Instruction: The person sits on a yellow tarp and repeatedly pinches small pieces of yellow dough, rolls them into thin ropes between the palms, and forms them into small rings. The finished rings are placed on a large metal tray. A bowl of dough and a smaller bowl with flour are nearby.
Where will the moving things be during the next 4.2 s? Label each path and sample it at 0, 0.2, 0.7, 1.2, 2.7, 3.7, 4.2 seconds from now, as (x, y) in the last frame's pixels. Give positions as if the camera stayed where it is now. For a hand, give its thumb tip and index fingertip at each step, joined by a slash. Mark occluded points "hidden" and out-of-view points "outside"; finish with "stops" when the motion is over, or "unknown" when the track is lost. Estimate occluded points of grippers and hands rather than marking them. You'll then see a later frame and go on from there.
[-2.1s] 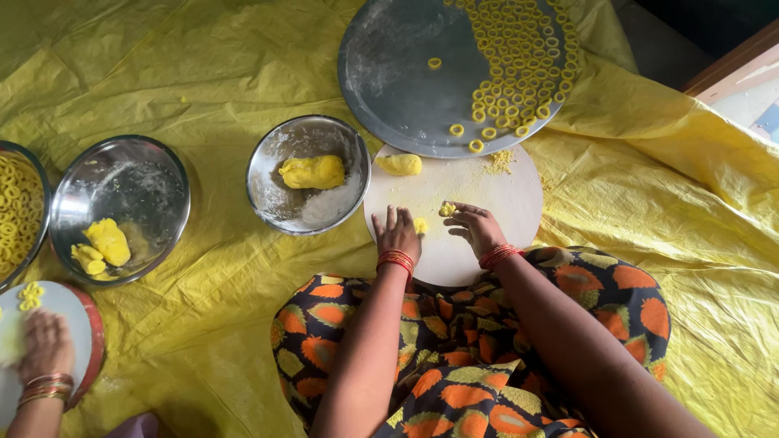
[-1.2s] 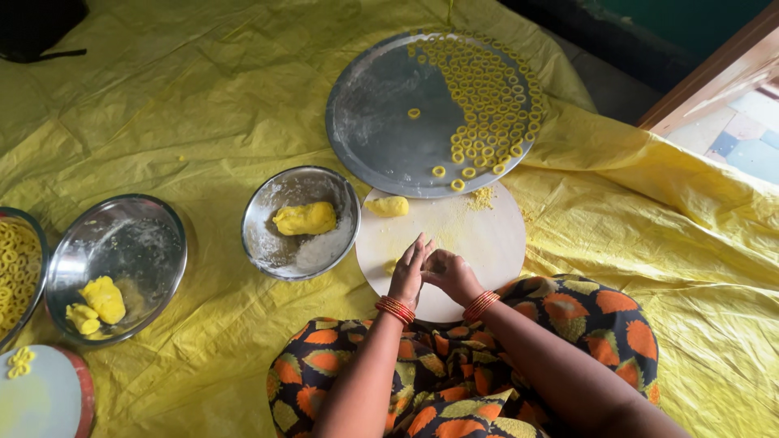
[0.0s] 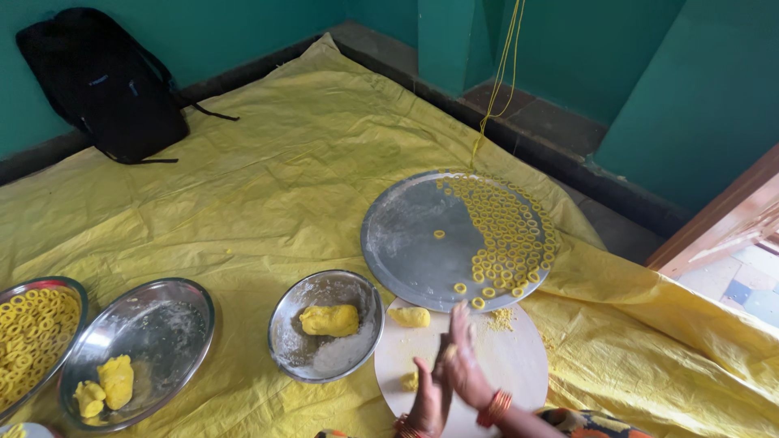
small yellow dough piece: hidden hidden hidden (436, 366) (403, 374) stops
left hand: (413, 355)/(449, 333) (378, 341)/(401, 315) (407, 348)/(441, 326) (403, 349)/(439, 331) (365, 349)/(407, 318) (356, 344)/(408, 317) (370, 351)/(414, 327)
right hand: (444, 354)/(459, 310) (387, 350)/(406, 318) (459, 318)/(442, 316) (448, 334)/(451, 316) (402, 409)/(412, 346) (411, 402)/(419, 336) (401, 409)/(416, 337)

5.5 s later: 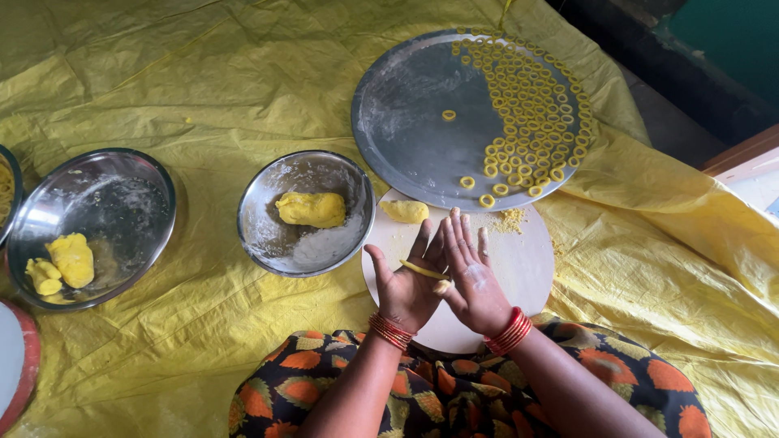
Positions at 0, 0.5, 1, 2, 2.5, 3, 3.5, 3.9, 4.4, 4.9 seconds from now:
small yellow dough piece: (422, 270) (394, 282) (388, 290) (423, 271) (431, 262) (455, 251) (454, 252) (452, 257) (453, 267) (453, 274)
left hand: (364, 244)/(432, 218) (349, 246)/(410, 211) (351, 248)/(411, 214) (368, 248)/(434, 224) (408, 237)/(433, 224) (434, 260)/(439, 239) (431, 253)/(433, 245) (435, 252)/(437, 244) (444, 261)/(447, 255) (448, 268)/(452, 266)
right hand: (433, 286)/(449, 221) (401, 348)/(410, 263) (399, 369)/(402, 281) (443, 268)/(453, 214) (447, 270)/(448, 254) (484, 244)/(474, 232) (482, 245)/(475, 233) (471, 251)/(467, 238) (461, 266)/(459, 244) (458, 272)/(457, 244)

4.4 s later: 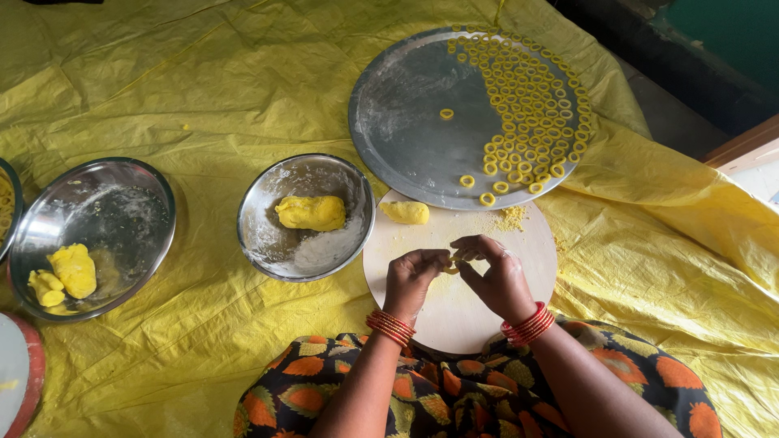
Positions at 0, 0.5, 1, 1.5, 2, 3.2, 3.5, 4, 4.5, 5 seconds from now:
small yellow dough piece: (452, 265) (452, 273) (448, 262) (449, 263) (446, 266) (448, 259) (446, 258) (480, 187) stops
yellow dough lump: hidden hidden hidden hidden (425, 285) (425, 285) (425, 285) (425, 285) (424, 281) (438, 263)
left hand: (443, 260)/(446, 254) (447, 267)/(451, 264) (442, 259)/(445, 258) (442, 261)/(447, 261) (435, 256)/(438, 253) (437, 259)/(437, 253) (434, 253)/(435, 248) (435, 254)/(424, 242) (415, 284)/(414, 272) (443, 274)/(437, 250)
right hand: (460, 265)/(457, 243) (457, 270)/(455, 243) (461, 264)/(460, 250) (462, 262)/(459, 250) (458, 267)/(455, 253) (457, 265)/(458, 254) (454, 270)/(459, 260) (505, 209)/(511, 190) (469, 247)/(466, 238) (448, 262)/(449, 249)

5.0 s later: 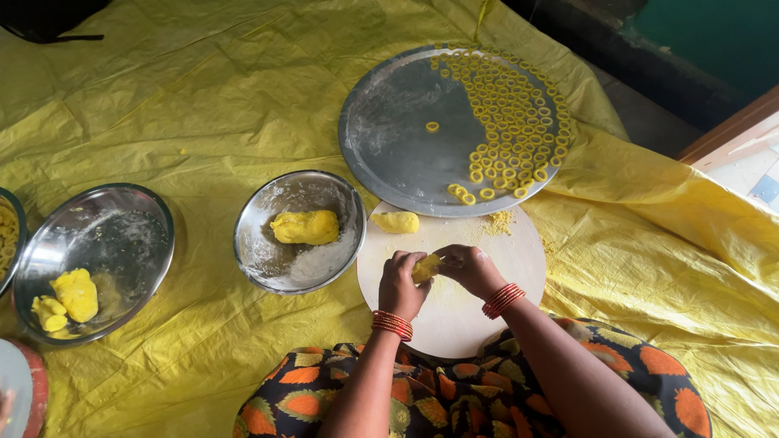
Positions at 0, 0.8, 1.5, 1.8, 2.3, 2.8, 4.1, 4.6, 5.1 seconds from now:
yellow dough lump: (425, 269) (424, 263) (418, 279) (418, 279) (418, 279) (418, 279) (409, 296) (390, 293) (350, 288)
small yellow dough piece: hidden hidden (436, 251) (416, 285) (411, 290) hidden hidden (415, 274) (453, 244)
left hand: (431, 280)/(424, 256) (434, 270)/(421, 261) (424, 259)/(407, 242) (388, 245)/(416, 233) (371, 246)/(401, 228) (402, 251)/(405, 242) (400, 286)/(401, 289) (403, 254)/(417, 230) (426, 263)/(452, 239)
right hand: (436, 268)/(436, 255) (446, 252)/(443, 250) (442, 257)/(437, 240) (423, 285)/(424, 272) (415, 290)/(411, 279) (443, 255)/(441, 249) (423, 299)/(421, 290) (424, 277)/(420, 270) (464, 251)/(462, 212)

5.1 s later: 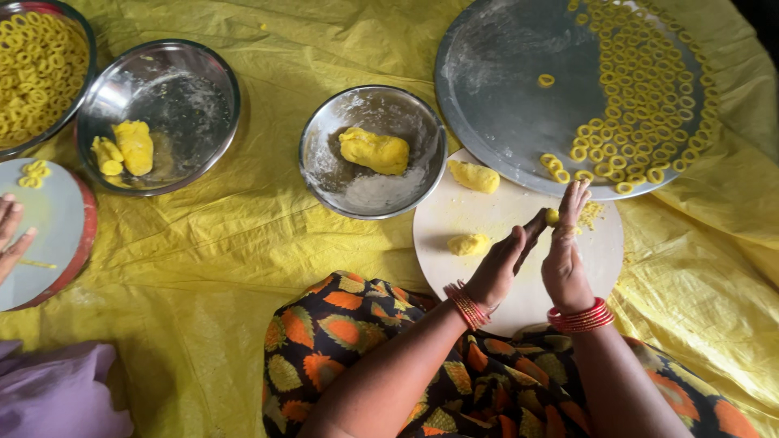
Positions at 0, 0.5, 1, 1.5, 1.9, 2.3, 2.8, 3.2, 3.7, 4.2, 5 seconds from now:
small yellow dough piece: (551, 217) (499, 216) (462, 223) (510, 224) (508, 239) (493, 222) (475, 203) (494, 219) (512, 228) (520, 228) (486, 213)
left hand: (515, 227)/(544, 210) (470, 201)/(502, 181) (430, 186)/(463, 163) (505, 228)/(520, 222) (509, 236)/(511, 245) (490, 215)/(494, 213) (461, 187)/(487, 185) (493, 211)/(506, 198) (509, 218)/(518, 221) (510, 228)/(516, 220) (481, 200)/(498, 201)
right hand: (565, 228)/(576, 186) (504, 257)/(513, 211) (466, 299)/(467, 242) (521, 227)/(520, 195) (522, 233)/(517, 217) (521, 233)/(522, 223) (484, 273)/(476, 239) (514, 228)/(519, 212) (520, 236)/(526, 215) (523, 237)/(524, 221) (512, 230)/(521, 221)

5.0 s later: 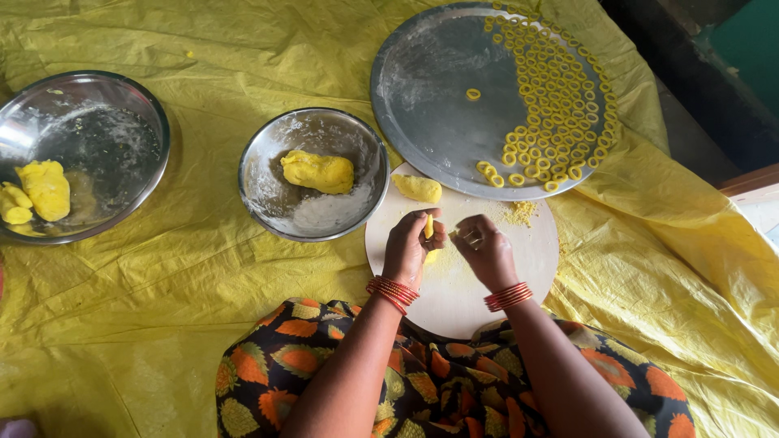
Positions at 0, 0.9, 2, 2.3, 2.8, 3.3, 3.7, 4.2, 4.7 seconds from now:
small yellow dough piece: (428, 226) hidden (468, 253) (402, 267) (420, 263) (438, 258) (454, 254) (439, 257) (424, 247)
left hand: (422, 215)/(438, 214) (436, 224)/(446, 224) (422, 237)/(468, 214) (345, 212)/(383, 171) (365, 214)/(404, 178) (396, 222)/(425, 193) (408, 227)/(449, 205) (396, 225)/(429, 199) (386, 214)/(417, 190)
right hand: (456, 239)/(462, 230) (431, 263)/(433, 255) (473, 264)/(495, 207) (409, 360)/(410, 278) (419, 342)/(419, 259) (438, 308)/(455, 232) (449, 285)/(468, 213) (433, 290)/(453, 225) (418, 329)/(431, 250)

